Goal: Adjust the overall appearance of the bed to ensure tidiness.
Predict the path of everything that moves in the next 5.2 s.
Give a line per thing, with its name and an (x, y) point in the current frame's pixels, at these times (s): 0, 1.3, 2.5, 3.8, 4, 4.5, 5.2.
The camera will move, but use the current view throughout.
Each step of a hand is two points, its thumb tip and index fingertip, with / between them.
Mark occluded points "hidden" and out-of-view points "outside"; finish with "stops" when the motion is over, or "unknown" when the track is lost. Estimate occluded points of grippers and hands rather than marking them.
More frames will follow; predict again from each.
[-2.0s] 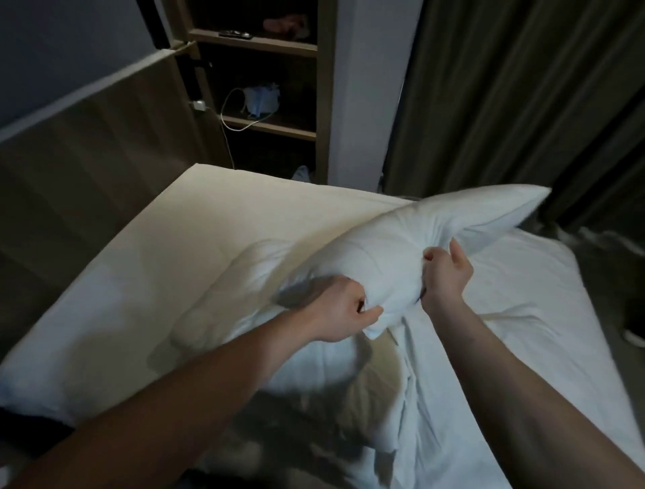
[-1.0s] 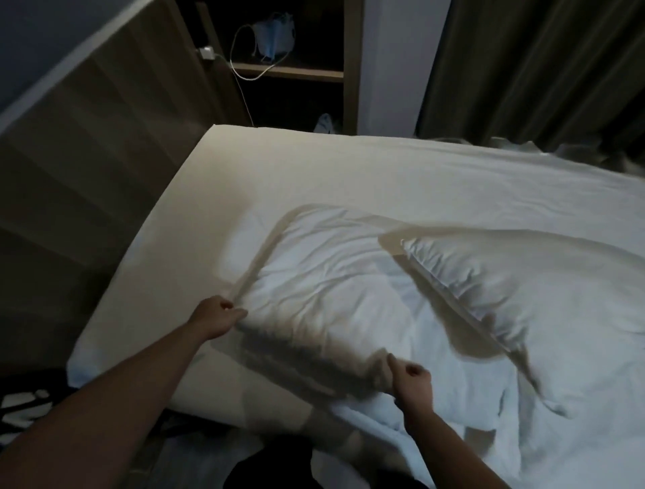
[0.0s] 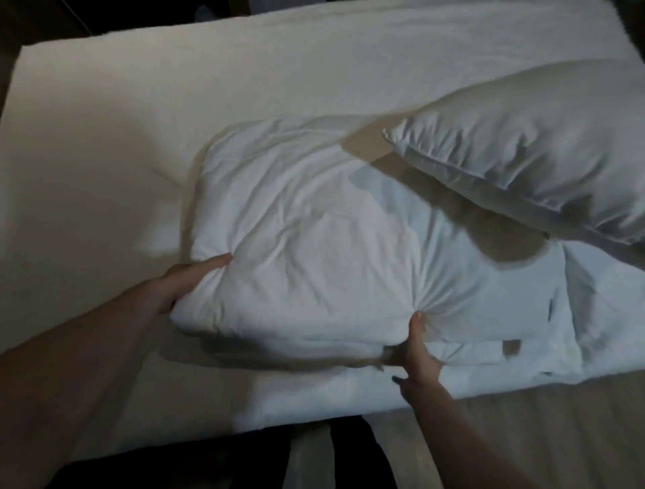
folded white duvet: (358, 237) outside (26, 214) (33, 204) (22, 200) (23, 218) (30, 219)
left hand: (232, 252)/(211, 272) outside outside/(28, 380) (64, 335)/(76, 347) (55, 340)/(66, 351) (4, 387)/outside (97, 217)/(71, 200)
right hand: (422, 308)/(422, 344) (160, 222)/(172, 225) (71, 177)/(98, 185) (64, 167)/(88, 178) (43, 151)/(61, 162) (99, 259)/(110, 240) (211, 229)/(228, 205)

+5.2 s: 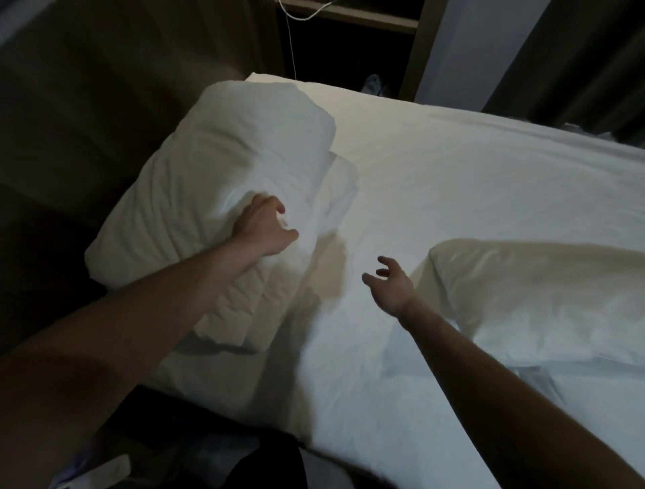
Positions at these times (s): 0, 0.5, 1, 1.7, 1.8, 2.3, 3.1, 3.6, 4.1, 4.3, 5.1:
plump white pillow: (549, 302) (549, 302) (549, 302) (549, 302) (549, 302) outside (591, 365) (231, 144) (160, 143) (178, 161) (107, 143)
left hand: (298, 234)/(286, 215) (298, 171)/(287, 165) (298, 158)/(289, 162) (342, 261)/(334, 246) (395, 295)/(383, 279) (531, 323)/(483, 316) (471, 428)/(445, 405) (93, 223)/(69, 199) (134, 276)/(122, 287) (140, 298)/(137, 300) (128, 258)/(102, 264)
right hand: (363, 274)/(376, 259) (308, 186)/(336, 194) (313, 186)/(335, 176) (374, 267)/(388, 234) (432, 287)/(446, 253) outside (580, 325)/(604, 319) (320, 123)/(334, 90) (199, 150)/(207, 160) (229, 144)/(271, 166) (205, 178)/(228, 153)

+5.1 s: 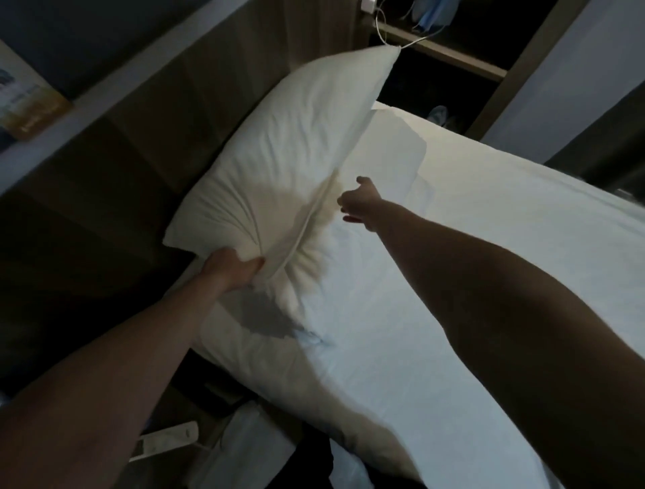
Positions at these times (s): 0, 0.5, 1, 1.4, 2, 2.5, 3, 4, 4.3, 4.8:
plump white pillow: (282, 161) (289, 170) (325, 173) (303, 183) (298, 179) (313, 185) (546, 217) stops
left hand: (266, 258)/(233, 256) (249, 261)/(214, 260) (327, 245)/(322, 244) (293, 301)/(285, 304) (234, 242)/(208, 232) (241, 266)/(219, 255) (350, 357)/(345, 324) outside outside/(636, 485) outside
right hand: (339, 200)/(356, 180) (385, 269)/(396, 237) (395, 209)/(390, 221) (333, 171)/(352, 197) (334, 171)/(334, 160) (349, 196)/(387, 181) (417, 304)/(435, 270) outside outside outside

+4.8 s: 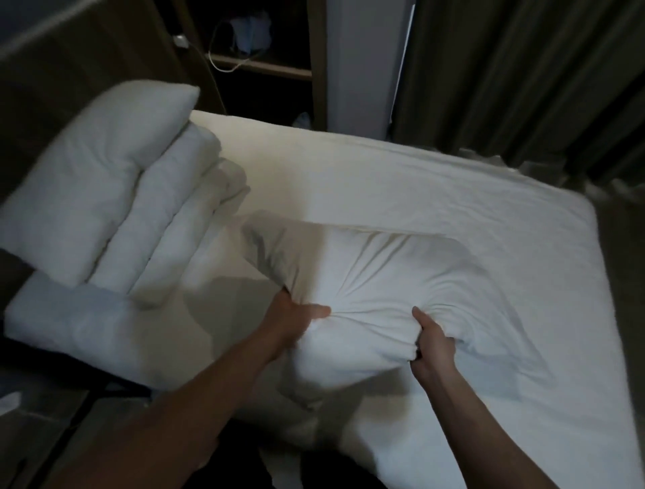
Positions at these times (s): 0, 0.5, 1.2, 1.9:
white pillow with flanged edge: (388, 297) (141, 213) outside outside
left hand: (335, 311)/(314, 288) (143, 254)/(128, 241) outside outside
right hand: (408, 312)/(419, 317) (251, 216)/(282, 210) outside/(33, 83) (13, 137)/(57, 140)

